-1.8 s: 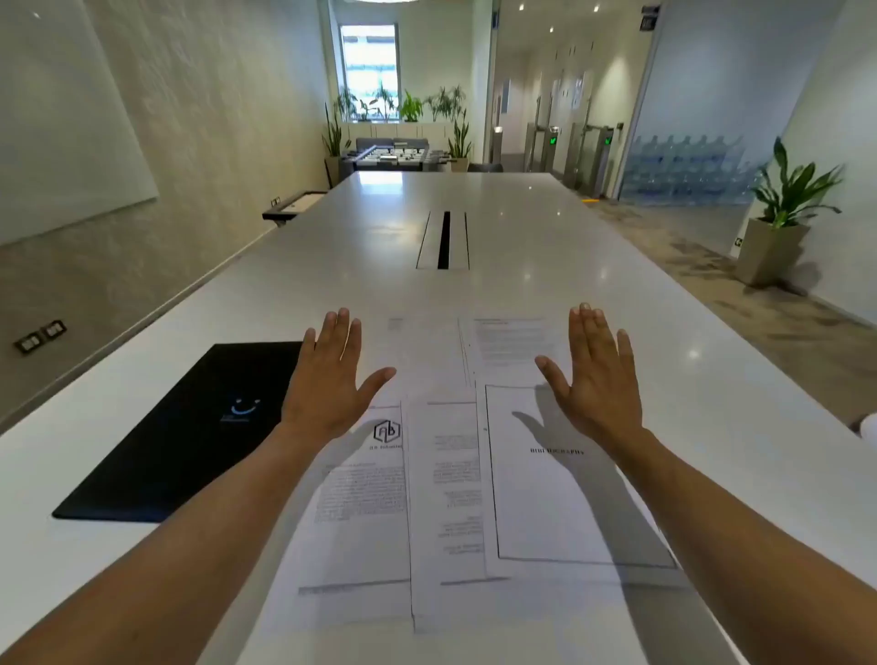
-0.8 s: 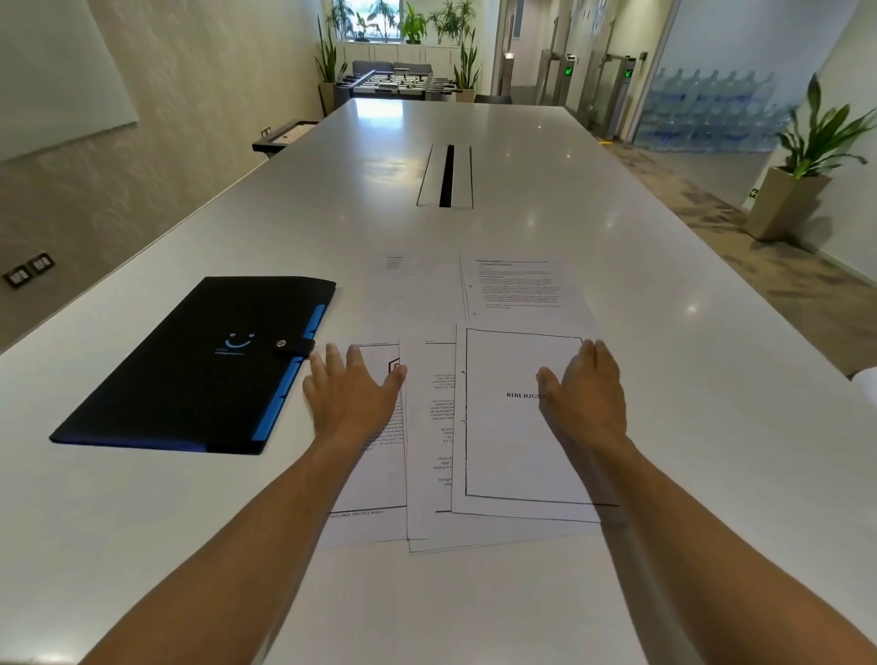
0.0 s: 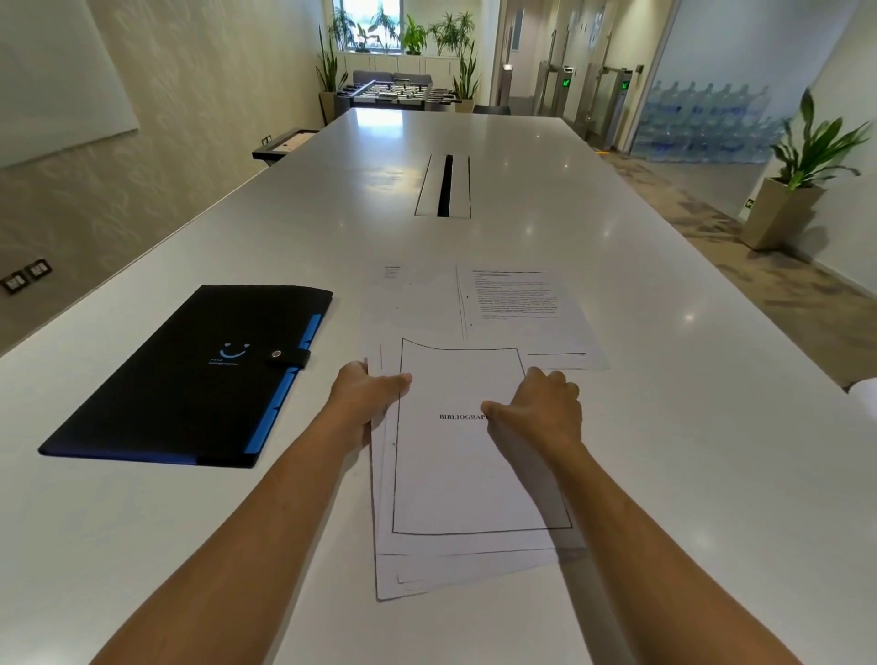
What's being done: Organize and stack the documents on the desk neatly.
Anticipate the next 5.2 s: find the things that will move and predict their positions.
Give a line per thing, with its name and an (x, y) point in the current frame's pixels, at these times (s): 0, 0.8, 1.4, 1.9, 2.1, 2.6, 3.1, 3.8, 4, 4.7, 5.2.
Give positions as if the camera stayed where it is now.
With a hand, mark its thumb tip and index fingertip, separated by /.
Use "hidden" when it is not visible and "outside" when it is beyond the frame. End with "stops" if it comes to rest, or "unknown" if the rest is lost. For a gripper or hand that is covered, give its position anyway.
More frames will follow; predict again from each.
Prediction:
stack of white documents: (463, 446) (466, 343) (480, 303) (488, 300) (504, 303) (542, 328) (532, 332) (471, 330) (473, 328) (482, 338) (475, 382)
bunch of printed text sheets: (477, 310) (477, 310) (477, 310) (477, 310) (477, 310) (427, 313) (428, 311) (400, 286) (401, 284) (361, 187) (457, 293)
left hand: (410, 378)/(364, 369) (422, 298)/(378, 255) (438, 284)/(399, 234) (445, 306)/(413, 279) (419, 280)/(409, 278) (406, 322)/(356, 314) (405, 313)/(383, 312) (413, 306)/(406, 318) (411, 315)/(410, 315) (340, 213)/(327, 191) (412, 302)/(408, 286)
right hand: (486, 401)/(529, 384) (528, 329)/(521, 314) (539, 312)/(560, 279) (528, 340)/(533, 316) (540, 336)/(550, 318) (584, 347)/(592, 330) (579, 341)/(583, 324) (515, 348)/(519, 327) (514, 348)/(516, 327) (529, 360)/(524, 336) (537, 335)/(522, 344)

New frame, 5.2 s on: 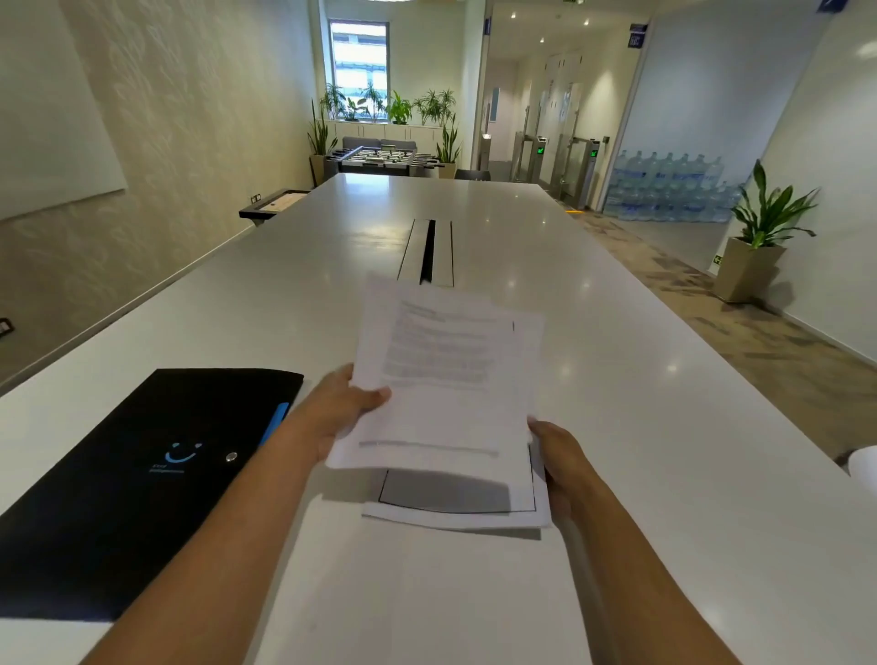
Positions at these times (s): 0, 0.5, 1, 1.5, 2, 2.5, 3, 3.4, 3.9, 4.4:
stack of white documents: (459, 487) (455, 454) (461, 405) (469, 371) (473, 370) (472, 367) (478, 365) (478, 353) (458, 350) (496, 379)
left hand: (388, 396)/(384, 375) (412, 453)/(416, 431) (405, 382)/(384, 360) (415, 313)/(378, 274) (432, 320)/(406, 298) (419, 314)/(400, 302) (427, 362)/(420, 347) (425, 369)/(421, 354) (440, 381)/(431, 368) (381, 369)/(372, 351)
right hand: (526, 428)/(510, 437) (507, 443)/(504, 425) (514, 405)/(524, 373) (533, 344)/(553, 301) (530, 371)/(549, 327) (529, 370)/(558, 330) (518, 394)/(530, 357) (516, 413)/(530, 380) (519, 413)/(544, 384) (571, 413)/(581, 382)

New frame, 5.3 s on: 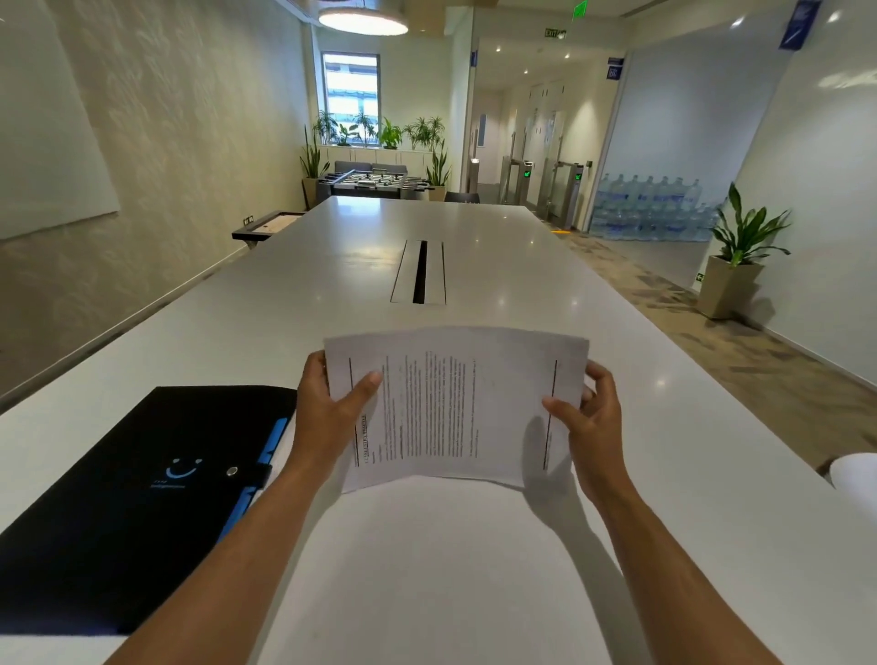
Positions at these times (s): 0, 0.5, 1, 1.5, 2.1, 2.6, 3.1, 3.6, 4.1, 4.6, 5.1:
stack of white documents: (456, 407) (461, 407) (459, 410) (458, 411) (473, 361) (444, 363) (476, 369) (482, 405) (482, 411) (468, 491) (466, 505)
left hand: (376, 372)/(350, 354) (388, 365)/(383, 318) (360, 371)/(347, 326) (365, 432)/(348, 388) (362, 357)/(365, 345) (405, 357)/(392, 338) (419, 335)/(427, 318) (431, 413)/(431, 392) (422, 393)/(412, 382) (405, 467)/(400, 455) (410, 497)/(396, 454)
right hand: (541, 399)/(571, 365) (546, 384)/(574, 324) (558, 389)/(578, 340) (544, 436)/(547, 403) (537, 434)/(545, 401) (497, 454)/(508, 425) (540, 363)/(562, 338) (527, 432)/(548, 399) (548, 443)/(550, 419) (541, 496)/(534, 472) (536, 505)/(540, 501)

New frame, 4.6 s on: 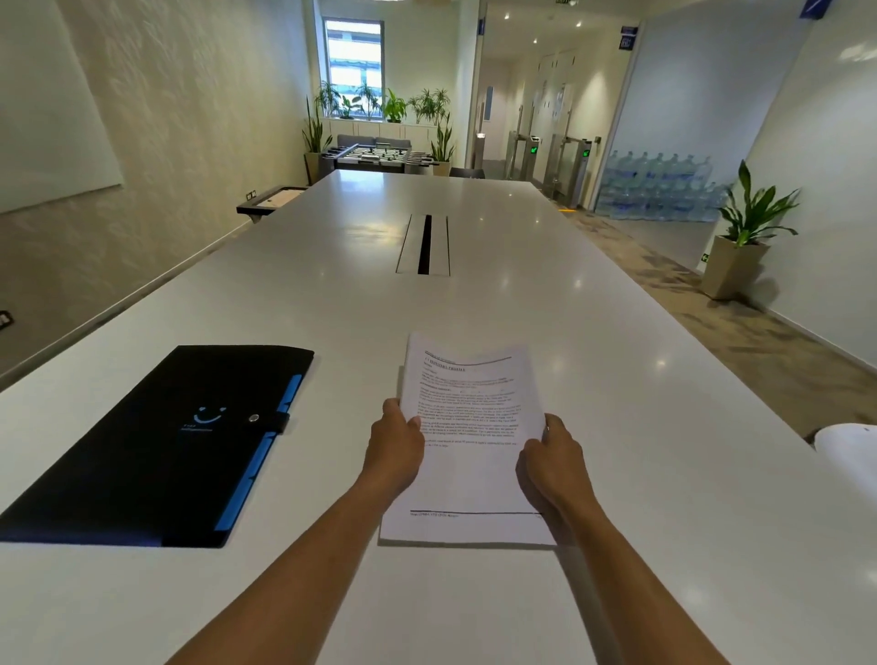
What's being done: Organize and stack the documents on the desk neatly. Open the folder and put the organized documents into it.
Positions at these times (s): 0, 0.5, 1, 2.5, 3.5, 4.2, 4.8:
black folder with blue smiley: (175, 437) (175, 437) (175, 437) (275, 442) (274, 441) (282, 430) (279, 418)
left hand: (411, 416)/(407, 407) (415, 443)/(403, 406) (406, 429)/(400, 405) (333, 429)/(323, 402) (359, 436)/(337, 405) (367, 428)/(372, 387) (353, 362)/(332, 340)
right hand: (535, 442)/(529, 423) (530, 451)/(534, 448) (530, 450)/(537, 451) (338, 431)/(339, 411) (365, 419)/(369, 405) (408, 384)/(405, 366) (414, 374)/(406, 356)

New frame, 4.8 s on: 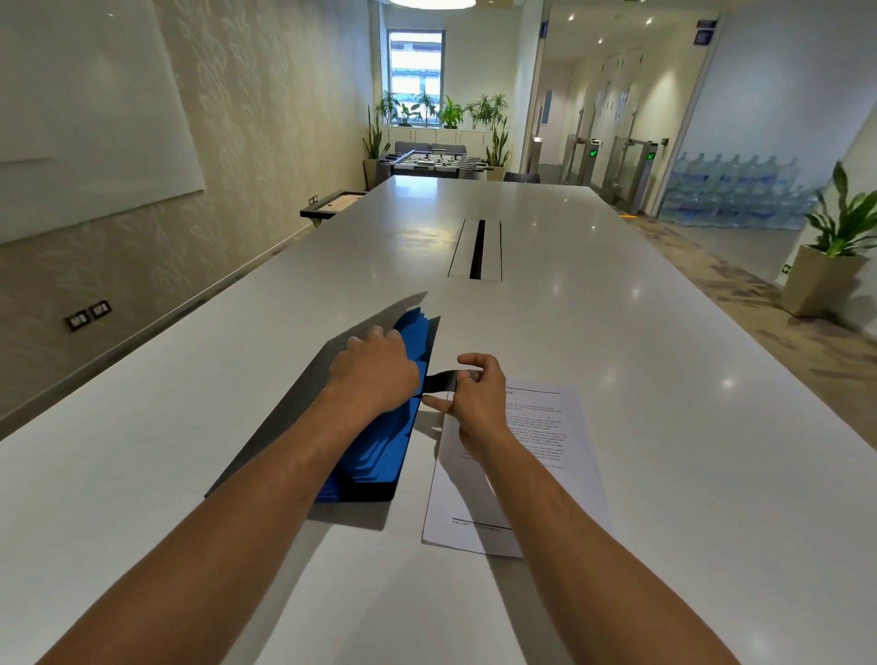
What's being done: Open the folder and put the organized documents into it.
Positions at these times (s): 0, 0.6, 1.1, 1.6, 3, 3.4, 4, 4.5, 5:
black folder with blue smiley: (336, 411) (349, 405) (339, 415) (343, 420) (337, 419) (336, 418) (336, 419) (349, 417) (376, 420)
stack of white documents: (521, 462) (521, 462) (521, 462) (516, 460) (511, 456) (513, 456) (544, 414) (491, 397) (473, 421)
left hand: (407, 362)/(387, 340) (363, 363)/(358, 320) (394, 374)/(398, 362) (446, 422)/(412, 427) (446, 439)/(407, 414) (449, 439)/(408, 418) (403, 413)/(402, 411) (421, 398)/(421, 400) (456, 405)/(450, 397)
right hand: (465, 377)/(458, 359) (462, 378)/(456, 360) (510, 397)/(533, 380) (556, 441)/(585, 431) (552, 419)/(567, 425) (566, 444)/(572, 432) (596, 428)/(607, 387) (528, 385)/(547, 354) (480, 400)/(501, 365)

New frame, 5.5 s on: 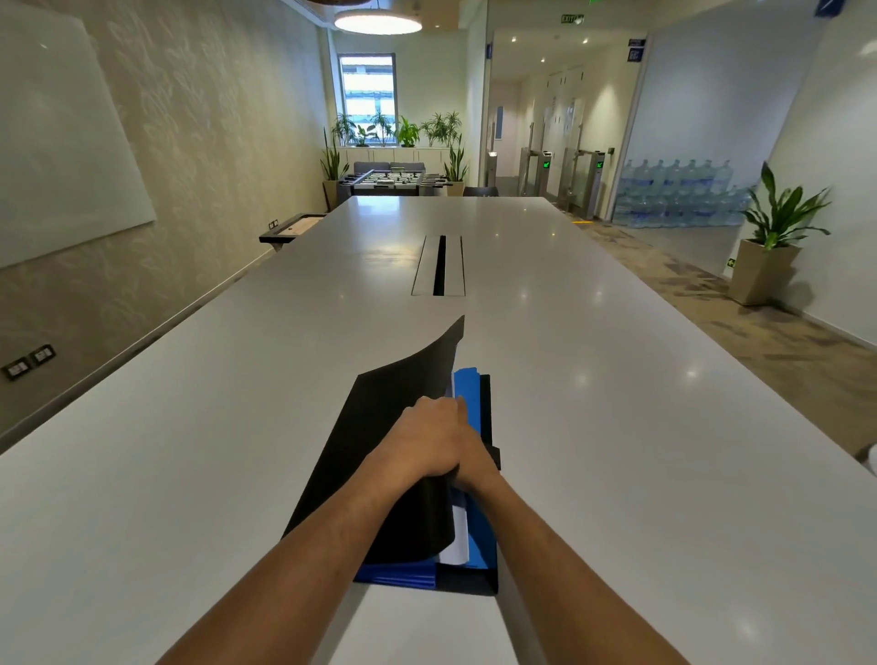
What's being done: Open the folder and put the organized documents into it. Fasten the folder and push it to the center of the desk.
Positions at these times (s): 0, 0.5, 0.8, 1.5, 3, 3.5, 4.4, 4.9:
black folder with blue smiley: (391, 466) (400, 469) (412, 468) (410, 467) (426, 465) (409, 371) (376, 323) (370, 322)
left hand: (457, 418)/(459, 406) (485, 448)/(486, 408) (499, 449)/(476, 456) (477, 456)/(482, 444) (383, 435)/(347, 420) (356, 361)/(349, 344) (337, 340)/(330, 333) (331, 339)/(322, 338)
right hand: (442, 428)/(447, 420) (503, 433)/(514, 403) (501, 442)/(506, 433) (480, 458)/(478, 450) (482, 466)/(503, 463) (453, 388)/(480, 367) (388, 340)/(409, 328) (391, 331)/(409, 332)

